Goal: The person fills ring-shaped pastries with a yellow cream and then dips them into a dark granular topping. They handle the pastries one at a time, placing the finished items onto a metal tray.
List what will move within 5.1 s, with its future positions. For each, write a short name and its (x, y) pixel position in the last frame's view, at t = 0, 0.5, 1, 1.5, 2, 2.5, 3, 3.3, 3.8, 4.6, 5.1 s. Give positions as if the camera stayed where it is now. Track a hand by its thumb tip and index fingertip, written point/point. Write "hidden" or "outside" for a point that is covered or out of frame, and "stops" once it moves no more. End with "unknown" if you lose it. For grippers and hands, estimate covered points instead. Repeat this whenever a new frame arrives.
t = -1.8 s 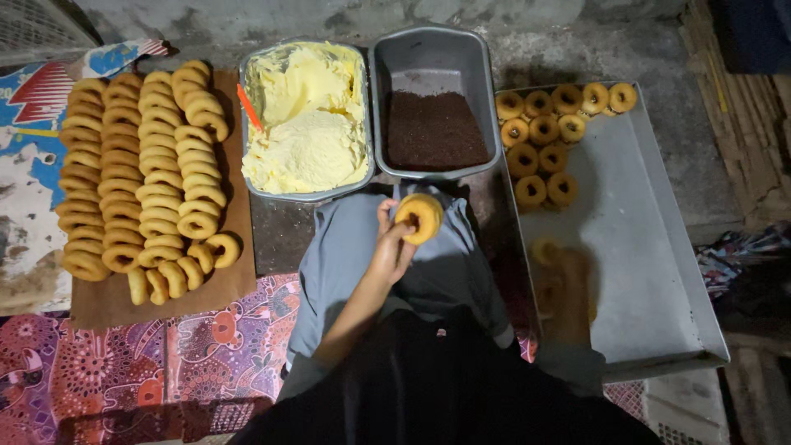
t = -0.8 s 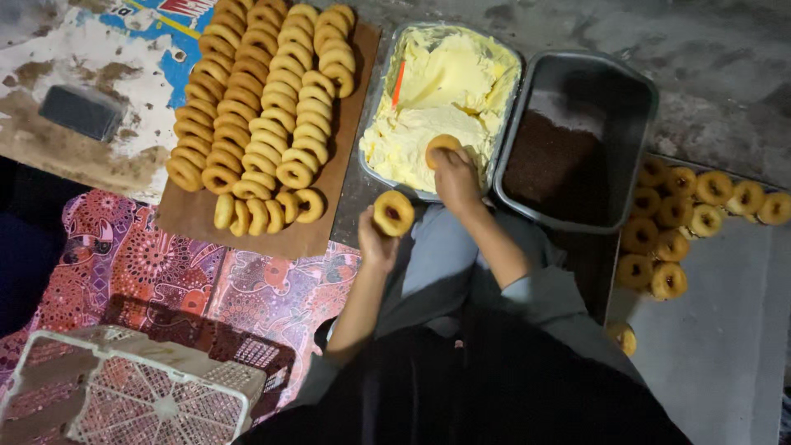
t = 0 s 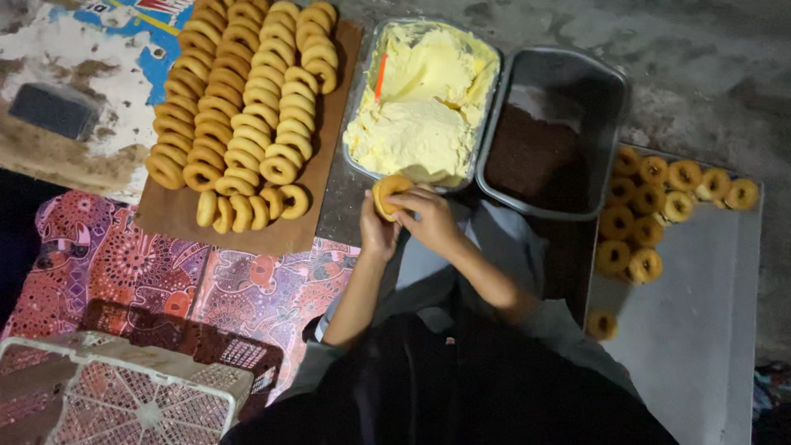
ring donut: (384, 201) (401, 201) (436, 247) (446, 280) (443, 217) (524, 170) (524, 168) (542, 168) (718, 254) hidden hidden
ring donut: (394, 193) (437, 197) (488, 208) (505, 239) (474, 219) (558, 175) (564, 161) (551, 158) (722, 249) (711, 218) (711, 218)
left hand: (368, 191)/(391, 183) (381, 198)/(403, 186) (412, 224)/(456, 223) (433, 247)/(482, 249) (430, 209)/(450, 203) (520, 183)/(518, 169) (507, 170)/(520, 168) (526, 165)/(539, 161) (540, 269)/(542, 260) (552, 263)/(547, 258) (535, 267)/(535, 265)
right hand: (400, 214)/(395, 199) (431, 219)/(431, 204) (518, 210)/(499, 200) (537, 244)/(518, 231) (474, 242)/(469, 230) (568, 175)/(566, 169) (559, 179)/(564, 160) (569, 169)/(592, 156) (728, 250)/(719, 247) (687, 285)/(691, 289) (603, 323)/(614, 322)

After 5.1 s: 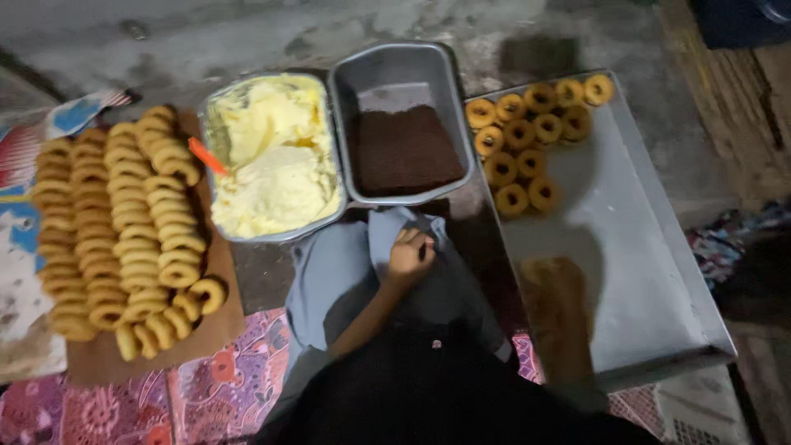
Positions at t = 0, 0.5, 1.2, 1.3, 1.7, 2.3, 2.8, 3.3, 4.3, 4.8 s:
ring donut: hidden hidden (318, 269) (313, 272) (285, 256) (277, 235) (280, 230) (290, 236) (390, 170) (378, 152)
ring donut: hidden (531, 270) (350, 256) (334, 261) (303, 254) (275, 218) (282, 192) (290, 225) (420, 152) (382, 143)
left hand: (428, 245)/(427, 243) (380, 281)/(385, 278) (295, 258)/(320, 245) (292, 260)/(318, 244) (279, 255)/(271, 244) (252, 239)/(273, 219) (258, 235)/(272, 218) (275, 237)/(289, 222) (393, 169)/(390, 164) (372, 158)/(384, 151)
right hand: (524, 258)/(533, 251) (512, 251)/(534, 230) (346, 256)/(334, 236) (321, 258)/(317, 241) (300, 264)/(294, 243) (280, 233)/(271, 223) (283, 216)/(272, 210) (293, 243)/(282, 233) (436, 148)/(432, 141) (385, 153)/(380, 134)

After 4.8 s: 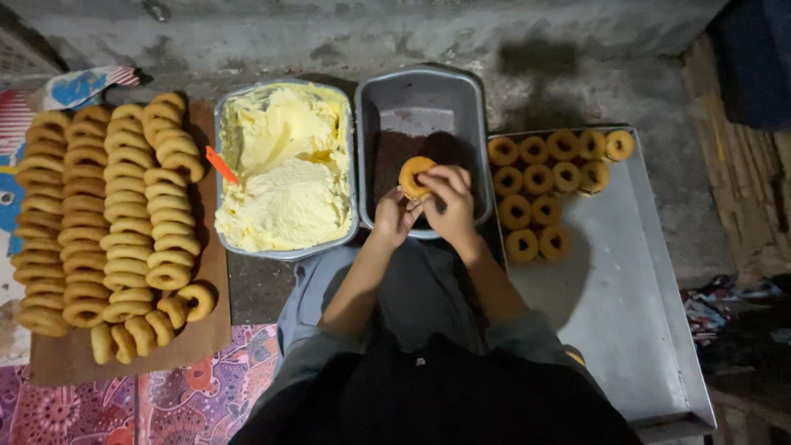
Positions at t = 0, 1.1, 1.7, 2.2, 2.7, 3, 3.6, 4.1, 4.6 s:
ring donut: (418, 176) (579, 214) (570, 208) stops
ring donut: hidden hidden (567, 374) (551, 338) (428, 286) (322, 301) (283, 288) (281, 270) (280, 273)
ring donut: hidden hidden (548, 407) (567, 349) (447, 286) (344, 297) (293, 219) (281, 235) (284, 231)
left hand: (403, 186)/(416, 182) (453, 295)/(452, 289) (452, 301)/(449, 300) (436, 308)/(441, 303) (401, 296)/(409, 282) (298, 294)/(327, 280) (260, 291)/(277, 274) (257, 271)/(275, 256) (257, 273)/(276, 257)
right hand: (426, 192)/(425, 174) (583, 221)/(590, 220) (543, 393)/(560, 391) (561, 337)/(575, 338) (436, 299)/(455, 273) (345, 293)/(344, 271) (299, 241)/(286, 233) (288, 255)/(276, 246) (293, 255)/(280, 246)

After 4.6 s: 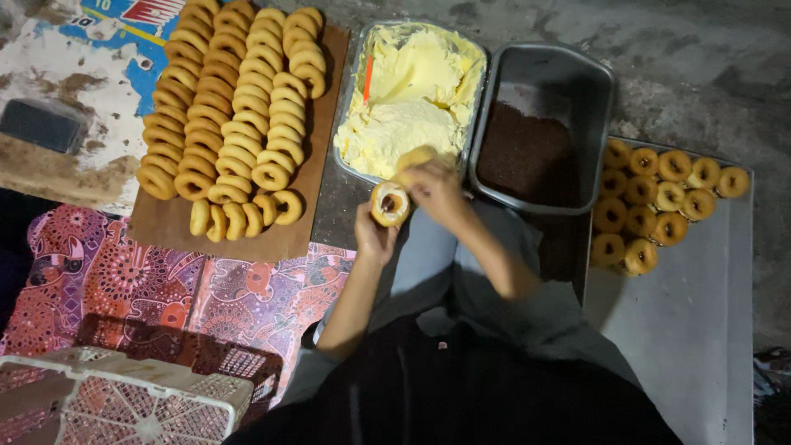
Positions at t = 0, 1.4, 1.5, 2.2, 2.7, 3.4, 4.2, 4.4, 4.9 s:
ring donut: (389, 204) (441, 281) (443, 286) (441, 238) (502, 182) (521, 144) (723, 287) (731, 282) (746, 222)
ring donut: (417, 163) (498, 241) (501, 243) (497, 229) (544, 157) (583, 120) (748, 276) (756, 270) (771, 206)
left hand: (370, 198)/(389, 189) (422, 251)/(471, 251) (427, 254)/(475, 253) (420, 222)/(443, 220) (491, 168)/(505, 170) (505, 144)/(520, 142) (531, 246)/(532, 238) (533, 250)/(533, 244) (546, 240)/(543, 234)
right hand: (416, 188)/(409, 176) (521, 239)/(500, 228) (524, 241)/(505, 225) (481, 249)/(479, 235) (530, 164)/(531, 156) (565, 151)/(572, 134) (736, 279)/(724, 270) (751, 269)/(740, 262) (746, 210)/(739, 207)

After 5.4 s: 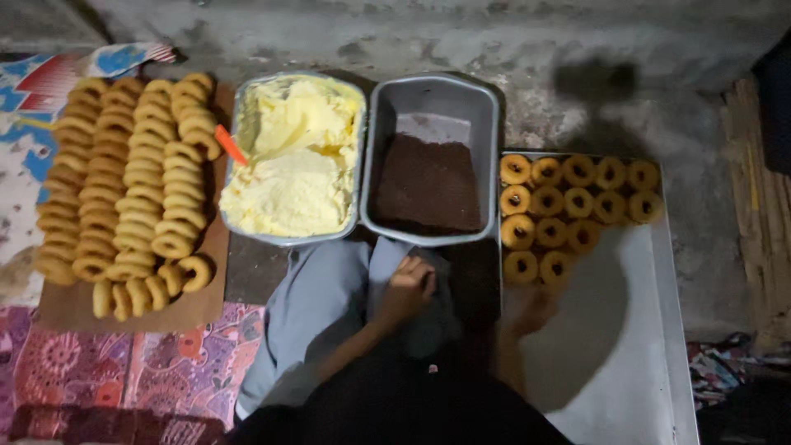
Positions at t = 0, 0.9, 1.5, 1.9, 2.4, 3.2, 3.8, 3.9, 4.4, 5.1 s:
ring donut: (192, 273) (192, 273) (192, 273) (192, 273) (204, 294) (304, 284) (289, 251) (287, 249) (287, 238) (291, 249)
ring donut: (171, 281) (171, 281) (171, 281) (171, 281) (180, 299) (316, 270) (300, 221) (303, 178) (299, 185) (290, 244)
brown paper sheet with rows of donuts: (141, 208) (133, 199) (133, 211) (149, 230) (154, 235) stops
left hand: (432, 273)/(428, 271) (184, 296)/(193, 293) (199, 310)/(197, 307) (217, 331)/(220, 337) (213, 308)/(196, 298) (272, 272)/(289, 270) (272, 251)/(290, 237) (260, 246)/(284, 235) (264, 236)/(282, 222) (267, 250)/(288, 234)
right hand: (538, 288)/(550, 285) (374, 296)/(375, 284) (376, 294)/(376, 283) (375, 294)/(375, 284) (370, 291)/(370, 281) (338, 272)/(334, 257) (306, 226)/(308, 214) (311, 198)/(301, 181) (307, 205)/(295, 193) (295, 258)/(287, 245)

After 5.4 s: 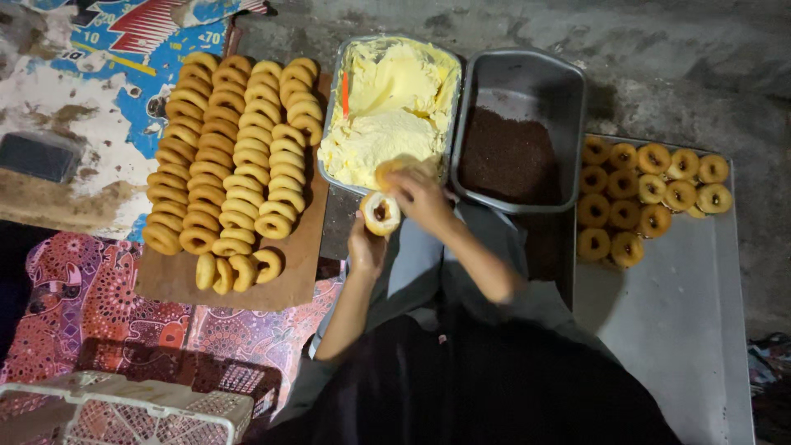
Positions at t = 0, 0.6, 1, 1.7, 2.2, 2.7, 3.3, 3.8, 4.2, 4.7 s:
ring donut: (381, 213) (403, 194) (489, 177) (525, 151) (568, 187) (621, 301) hidden hidden hidden hidden
ring donut: (394, 173) (430, 188) (522, 167) (547, 159) (556, 186) (611, 296) (599, 278) stops
ring donut: (273, 226) (273, 226) (273, 226) (273, 226) (273, 226) (273, 226) (278, 223) (398, 243) (382, 229) (378, 220)
ring donut: (277, 211) (277, 211) (277, 211) (277, 211) (277, 211) (277, 211) (281, 217) (434, 239) (419, 183) (410, 174)
left hand: (358, 210)/(376, 199) (372, 208)/(385, 197) (446, 193)/(458, 190) (475, 164)/(488, 160) (507, 183)/(510, 178) (310, 239)/(275, 241) (293, 215)/(270, 224) (396, 240)/(390, 235) (361, 213)/(379, 211) (360, 219)/(374, 207)
right hand: (396, 192)/(391, 180) (425, 210)/(421, 199) (510, 179)/(510, 164) (538, 176)/(543, 165) (565, 186)/(554, 181) (620, 291)/(613, 283) (542, 247)/(560, 240) (442, 232)/(439, 222) (412, 203)/(411, 184) (408, 197)/(399, 185)

